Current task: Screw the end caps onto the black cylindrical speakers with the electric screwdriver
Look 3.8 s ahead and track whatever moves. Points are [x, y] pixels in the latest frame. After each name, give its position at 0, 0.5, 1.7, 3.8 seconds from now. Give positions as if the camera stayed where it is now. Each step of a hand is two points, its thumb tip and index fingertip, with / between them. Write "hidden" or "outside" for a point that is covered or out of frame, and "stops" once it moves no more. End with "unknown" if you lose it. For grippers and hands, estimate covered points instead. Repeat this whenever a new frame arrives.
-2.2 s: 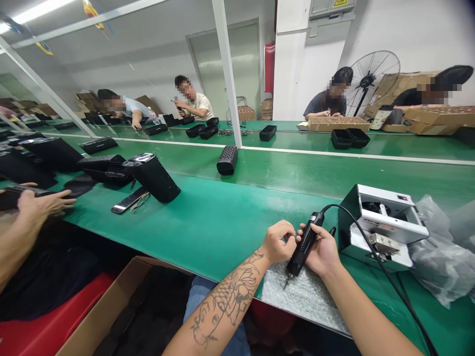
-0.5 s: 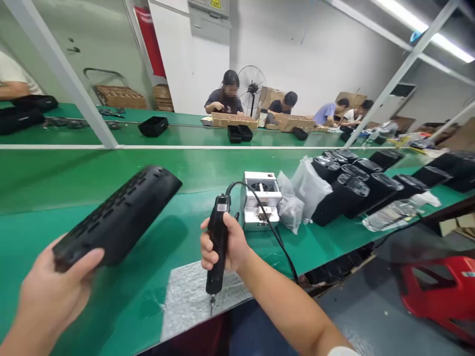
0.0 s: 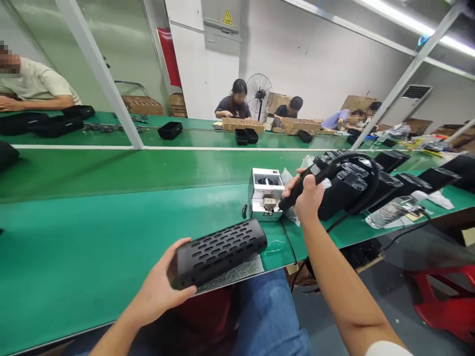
black electric screwdriver: [306, 183] [283, 185] [288, 218] [263, 239]
black perforated cylindrical speaker: [220, 253] [218, 253] [192, 271] [176, 282]
left hand: [189, 282]/[187, 240] [199, 288]/[191, 241] [206, 288]/[194, 243] [209, 289]/[194, 244]
right hand: [302, 174]/[294, 173] [287, 181]/[277, 180] [300, 226]/[273, 218] [308, 236]/[261, 218]

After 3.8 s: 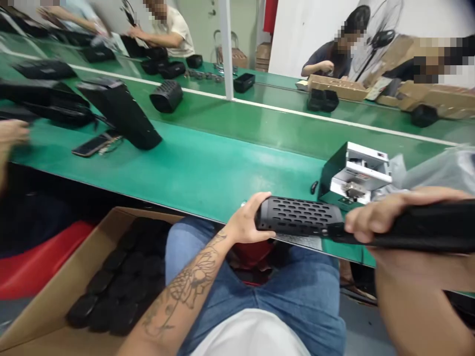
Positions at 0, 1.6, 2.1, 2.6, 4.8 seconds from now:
black electric screwdriver: [412, 227] [424, 207] [430, 177] [409, 218] [443, 161]
black perforated cylindrical speaker: [298, 218] [299, 217] [299, 217] [300, 216] [292, 229]
left hand: [275, 235]/[272, 195] [274, 234]/[272, 194] [274, 233]/[272, 194] [275, 235]/[272, 194] [280, 280]/[268, 241]
right hand: outside/[417, 200] outside/[395, 185] [458, 170]/[418, 167] unknown

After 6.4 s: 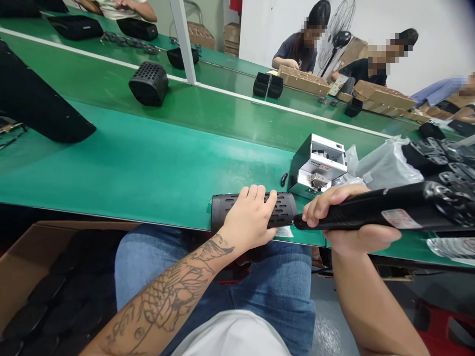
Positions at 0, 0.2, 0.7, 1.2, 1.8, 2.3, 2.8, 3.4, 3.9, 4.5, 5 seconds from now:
black electric screwdriver: [379, 209] [371, 209] [370, 205] [379, 158] [388, 213] [343, 207] [338, 209] [333, 218] [374, 163] [368, 167] [341, 224]
black perforated cylindrical speaker: [254, 212] [254, 212] [254, 211] [264, 213] [264, 215] [260, 214] [260, 215] [261, 214] [267, 213] stops
left hand: [276, 228]/[274, 193] [276, 228]/[274, 193] [277, 229]/[274, 193] [284, 232]/[286, 196] [261, 234]/[268, 196] [262, 235]/[268, 196] [262, 234]/[267, 196] [264, 234]/[267, 196] [262, 233]/[266, 196] [264, 231]/[266, 198] [240, 235]/[233, 192]
right hand: [395, 234]/[340, 205] [385, 239]/[332, 207] [405, 240]/[332, 200] [388, 154]/[366, 153] outside/[370, 178] [349, 238]/[308, 202] [341, 243]/[300, 205] [370, 278]/[293, 218] [392, 156]/[370, 155] [387, 157]/[362, 161] unknown

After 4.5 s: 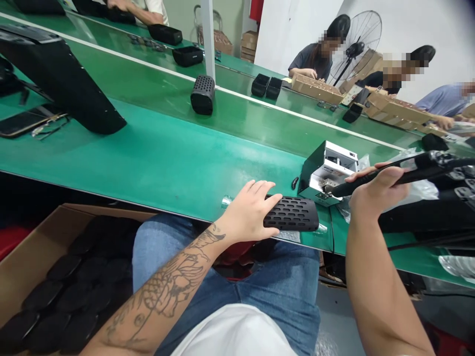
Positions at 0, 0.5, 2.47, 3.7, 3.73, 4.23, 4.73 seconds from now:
black electric screwdriver: [382, 175] [366, 216] hidden [271, 182] [271, 182] [284, 192] [409, 174]
black perforated cylindrical speaker: [277, 213] [275, 214] [241, 169] [276, 118] stops
black perforated cylindrical speaker: [203, 95] [203, 95] [203, 95] [230, 91] [230, 92] [227, 103] [286, 172]
left hand: [276, 229]/[280, 198] [253, 231]/[250, 190] [224, 195]/[213, 164] [236, 110]/[210, 99] [236, 110]/[209, 99] [224, 119]/[205, 112] [231, 212]/[230, 171]
right hand: [402, 167]/[376, 169] outside/[349, 187] unknown

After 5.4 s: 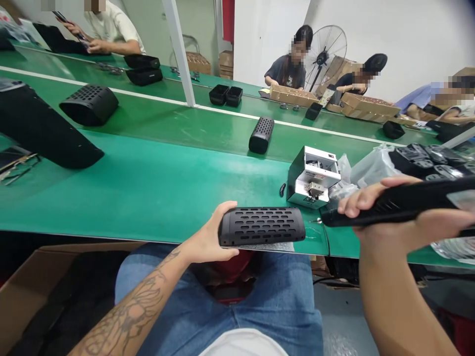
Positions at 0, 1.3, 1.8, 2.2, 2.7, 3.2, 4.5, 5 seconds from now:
black electric screwdriver: [405, 203] [362, 221] [370, 174] [357, 175] [352, 205] [325, 216] [351, 171] [350, 198]
left hand: [232, 249]/[235, 204] [237, 247]/[234, 206] [237, 248]/[236, 208] [239, 249]/[237, 207] stops
right hand: [474, 211]/[383, 187] [372, 241]/[332, 220] [390, 172]/[358, 165] [367, 169]/[348, 169] [394, 225]/[323, 199] [341, 243]/[296, 213] [369, 161]/[347, 163] [425, 193]/[337, 174]

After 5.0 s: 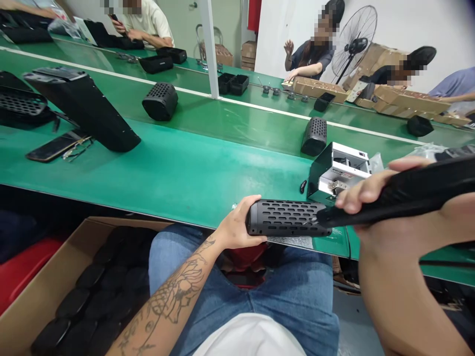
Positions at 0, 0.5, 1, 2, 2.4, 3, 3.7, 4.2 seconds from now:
black electric screwdriver: [405, 194] [312, 200] [298, 202] [394, 170] [446, 190] [425, 221] [405, 217] [410, 165]
black perforated cylindrical speaker: [289, 218] [285, 218] [284, 217] [292, 234] [285, 222] [280, 218] [280, 218] [284, 217]
left hand: [263, 239]/[261, 197] [265, 242]/[261, 199] [265, 242]/[261, 200] [292, 284]/[317, 275] [297, 243]/[311, 213] [298, 237]/[302, 204] [298, 237]/[302, 205] [302, 236]/[305, 206]
right hand: outside/[389, 168] [310, 229]/[281, 195] [302, 238]/[272, 204] [419, 159]/[389, 163] outside/[443, 177] [460, 238]/[384, 211] [414, 240]/[367, 214] [423, 160]/[392, 161]

